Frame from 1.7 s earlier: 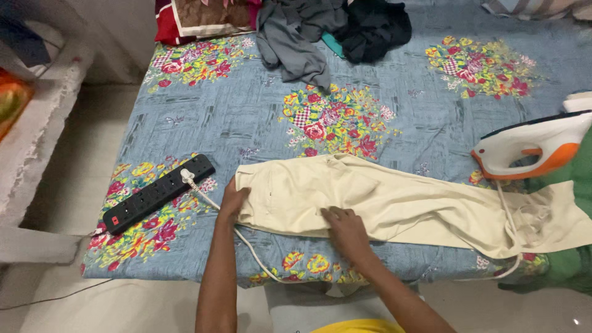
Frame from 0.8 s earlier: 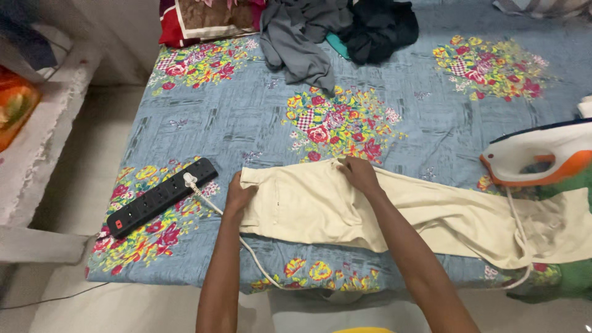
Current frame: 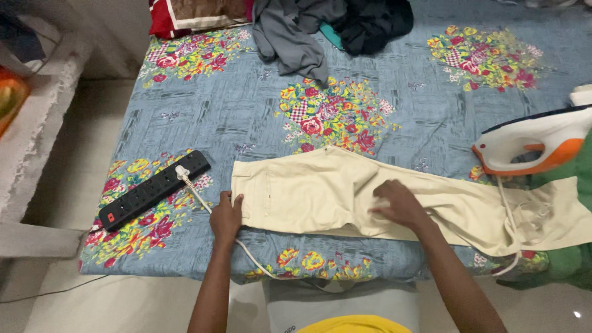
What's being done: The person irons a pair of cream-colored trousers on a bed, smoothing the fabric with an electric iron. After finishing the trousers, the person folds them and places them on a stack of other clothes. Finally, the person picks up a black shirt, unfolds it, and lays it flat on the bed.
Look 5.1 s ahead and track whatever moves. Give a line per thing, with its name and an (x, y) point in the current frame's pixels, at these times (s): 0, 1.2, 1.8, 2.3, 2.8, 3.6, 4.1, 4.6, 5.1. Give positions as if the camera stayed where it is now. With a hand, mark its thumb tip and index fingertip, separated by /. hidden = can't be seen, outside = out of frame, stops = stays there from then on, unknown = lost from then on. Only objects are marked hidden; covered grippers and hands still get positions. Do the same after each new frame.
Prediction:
cream-colored trousers: (388, 203) (392, 205) (415, 211) stops
white and orange electric iron: (531, 145) (531, 145) (531, 145) (573, 131) outside (333, 200) (371, 198) (400, 214) outside
left hand: (241, 196)/(230, 195) (245, 188)/(223, 174) (313, 197)/(293, 171) (391, 249)/(389, 218) (385, 242)/(383, 218) (271, 190)/(253, 171) (279, 191)/(270, 165) (340, 198)/(328, 173) (371, 199)/(367, 177)
right hand: (373, 207)/(378, 191) (389, 171)/(397, 168) (518, 185)/(580, 190) (564, 153)/(587, 154) outside (325, 185)/(333, 173) (365, 178)/(377, 170) (393, 191)/(406, 184) outside

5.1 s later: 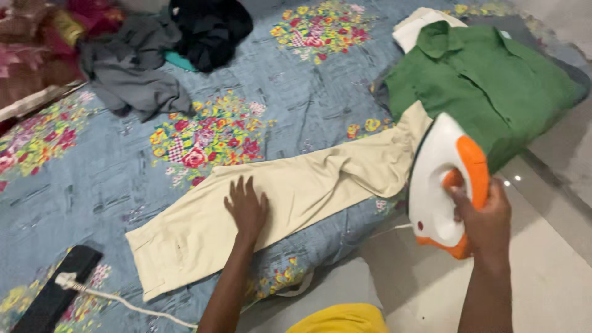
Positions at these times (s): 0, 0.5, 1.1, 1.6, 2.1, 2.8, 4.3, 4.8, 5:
cream-colored trousers: (285, 192) (288, 195) (326, 162) (329, 162) (326, 168) (327, 170) (315, 167) stops
white and orange electric iron: (448, 185) (490, 206) (495, 214) (489, 216) (484, 216) (483, 216) (472, 211) stops
left hand: (267, 194)/(252, 177) (393, 156)/(377, 152) (450, 94)/(444, 99) (439, 125)/(431, 112) (437, 148)/(431, 141) (412, 125)/(399, 112) (409, 133)/(403, 124) (404, 125)/(402, 115) (412, 127)/(403, 116)
right hand: (448, 188)/(462, 182) (494, 216)/(508, 215) (494, 224)/(506, 224) (488, 222)/(499, 225) (485, 220)/(494, 225) (483, 221)/(491, 225) (471, 214)/(479, 217) stops

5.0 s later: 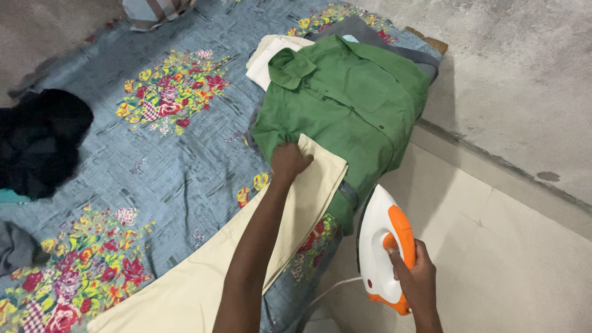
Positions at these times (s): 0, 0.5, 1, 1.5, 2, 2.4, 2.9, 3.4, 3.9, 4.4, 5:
cream-colored trousers: (211, 270) (213, 267) (220, 264) (208, 277) (191, 312) stops
white and orange electric iron: (385, 248) (390, 248) (386, 252) (367, 245) (282, 234) (315, 208) (224, 293) (189, 321) outside outside (224, 284)
left hand: (307, 158)/(294, 149) (318, 146)/(314, 131) (346, 180)/(339, 172) (317, 198)/(317, 184) (254, 251)/(234, 231) (242, 281)/(211, 262) outside/(158, 327) outside outside outside outside
right hand: (389, 247)/(400, 243) (395, 250)/(404, 245) (391, 253)/(400, 247) (365, 243)/(379, 231) (270, 217)/(280, 204) (303, 190)/(315, 176) (214, 289)/(209, 264) (178, 327)/(168, 308) outside outside (204, 277)/(205, 255)

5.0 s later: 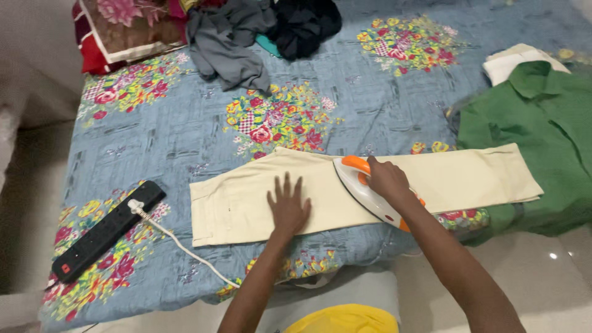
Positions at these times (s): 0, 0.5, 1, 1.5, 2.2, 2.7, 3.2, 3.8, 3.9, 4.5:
white and orange electric iron: (372, 192) (472, 201) (341, 196) (269, 186) (262, 188) (259, 186) (293, 183) (339, 192) stops
left hand: (304, 201)/(294, 178) (324, 203)/(314, 180) (279, 193)/(267, 173) (218, 202)/(203, 186) (210, 201)/(199, 187) (215, 200)/(199, 186) (215, 201)/(199, 186) (280, 169)/(270, 150) (282, 165)/(273, 146) (283, 163)/(282, 159)
right hand: (365, 177)/(373, 165) (471, 182)/(491, 178) (338, 187)/(344, 174) (257, 177)/(264, 165) (254, 184)/(254, 167) (250, 173)/(257, 158) (283, 172)/(290, 158) (333, 184)/(334, 169) (334, 185)/(334, 171) (333, 187)/(336, 174)

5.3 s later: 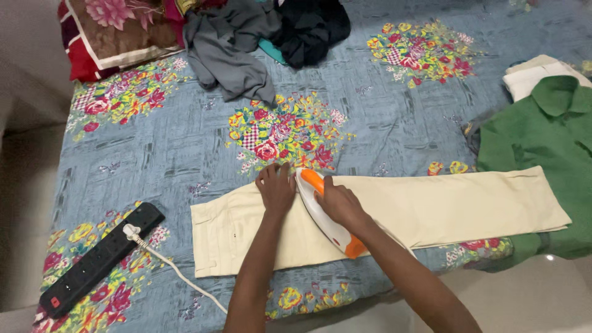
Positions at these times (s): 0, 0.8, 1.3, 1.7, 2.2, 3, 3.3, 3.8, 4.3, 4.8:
white and orange electric iron: (326, 213) (437, 209) (517, 238) (526, 231) (537, 235) (366, 237) (322, 236) (287, 230) (307, 233) (330, 227)
left hand: (292, 175)/(287, 161) (366, 196)/(360, 173) (433, 237)/(430, 208) (444, 247)/(442, 217) (435, 250)/(433, 220) (338, 280)/(317, 245) (264, 253)/(256, 237) (214, 229)/(201, 216) (242, 225)/(231, 207) (274, 225)/(258, 206)
right hand: (318, 193)/(330, 181) (438, 186)/(459, 179) (521, 219)/(542, 219) (537, 213)/(557, 211) (547, 213)/(573, 212) (354, 231)/(356, 212) (311, 239)/(305, 222) (275, 222)/(281, 208) (296, 222)/(292, 195) (321, 208)/(322, 184)

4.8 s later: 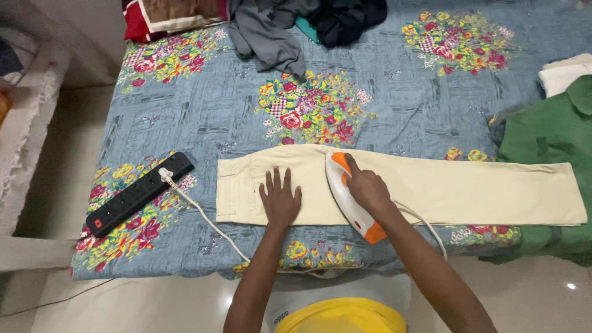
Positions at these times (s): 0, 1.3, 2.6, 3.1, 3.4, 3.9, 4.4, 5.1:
white and orange electric iron: (352, 196) (522, 217) (567, 241) (570, 218) (519, 215) (354, 215) (313, 194) (370, 192)
left hand: (299, 189)/(287, 169) (360, 188)/(350, 166) (431, 231)/(432, 206) (419, 234)/(418, 207) (370, 244)/(364, 211) (262, 207)/(253, 184) stops
right hand: (347, 177)/(351, 155) (525, 197)/(543, 176) (577, 223)/outside (588, 200)/outside (520, 201)/(533, 179) (351, 213)/(334, 194) (304, 183)/(299, 160) (372, 176)/(364, 150)

